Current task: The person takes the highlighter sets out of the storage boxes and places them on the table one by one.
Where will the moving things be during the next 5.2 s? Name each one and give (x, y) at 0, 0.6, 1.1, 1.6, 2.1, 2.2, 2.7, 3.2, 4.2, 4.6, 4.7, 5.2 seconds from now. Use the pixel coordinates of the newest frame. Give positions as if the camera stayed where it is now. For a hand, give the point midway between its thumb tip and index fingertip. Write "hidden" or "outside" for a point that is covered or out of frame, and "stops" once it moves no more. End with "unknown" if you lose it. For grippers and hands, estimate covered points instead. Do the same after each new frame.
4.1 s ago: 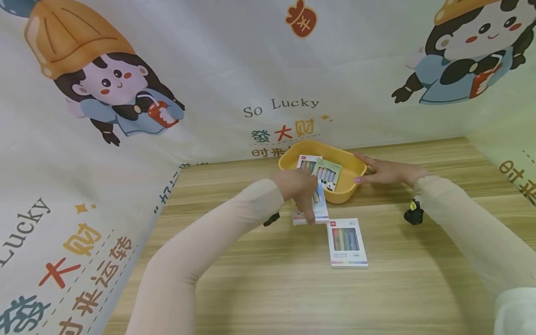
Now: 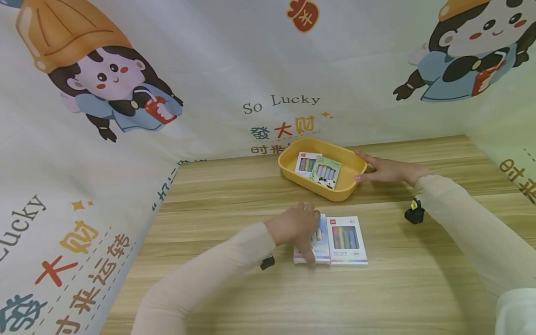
left hand: (306, 234) (306, 235) (307, 236) (307, 237) (307, 237) (307, 237) (308, 237) (307, 211) (315, 175) (318, 171) stops

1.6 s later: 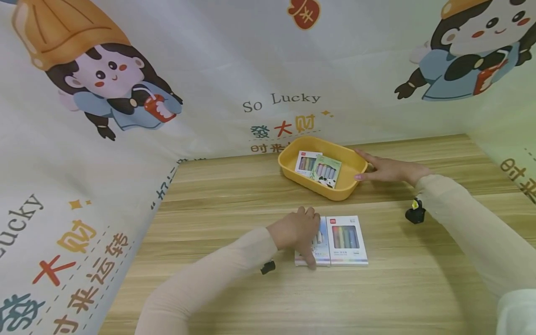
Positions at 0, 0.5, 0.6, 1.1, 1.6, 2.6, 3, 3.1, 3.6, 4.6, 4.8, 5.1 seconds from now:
left hand: (307, 236) (307, 236) (307, 236) (308, 236) (307, 210) (315, 174) (318, 170) stops

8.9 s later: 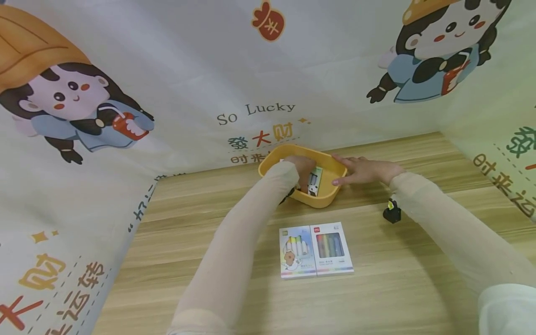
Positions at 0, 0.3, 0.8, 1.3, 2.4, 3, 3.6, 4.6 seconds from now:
green panda highlighter box: (309, 181) (309, 180) (308, 180) (308, 178) (304, 173) (297, 171) (288, 176) (274, 191)
left hand: (301, 183) (303, 181) (303, 179) (304, 177) (297, 176) (289, 177) (279, 179) (268, 190)

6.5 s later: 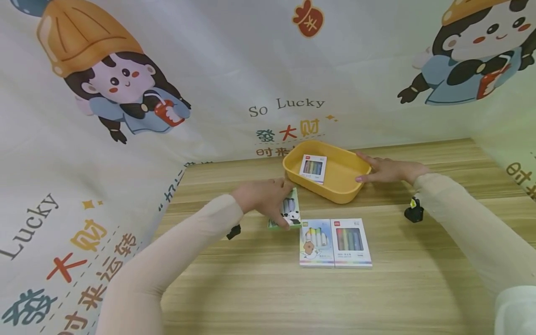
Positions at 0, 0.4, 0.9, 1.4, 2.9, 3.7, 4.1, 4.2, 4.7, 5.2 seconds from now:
green panda highlighter box: (285, 208) (282, 216) (282, 225) (282, 232) (283, 242) stops
left hand: (284, 203) (282, 211) (282, 219) (282, 225) (284, 236) (285, 237) (285, 237) (284, 237) (285, 236) (293, 207)

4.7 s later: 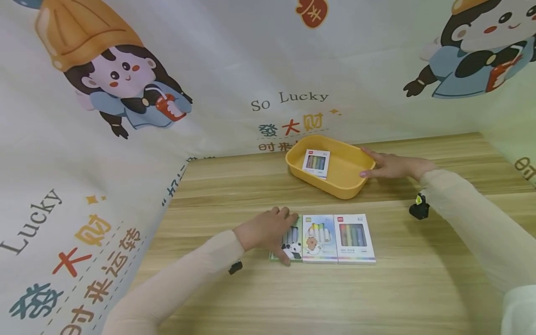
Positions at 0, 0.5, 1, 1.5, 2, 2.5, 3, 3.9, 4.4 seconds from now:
left hand: (287, 232) (296, 203) (308, 169) (311, 162) (315, 157) (316, 157) (317, 162) (317, 166) (317, 168)

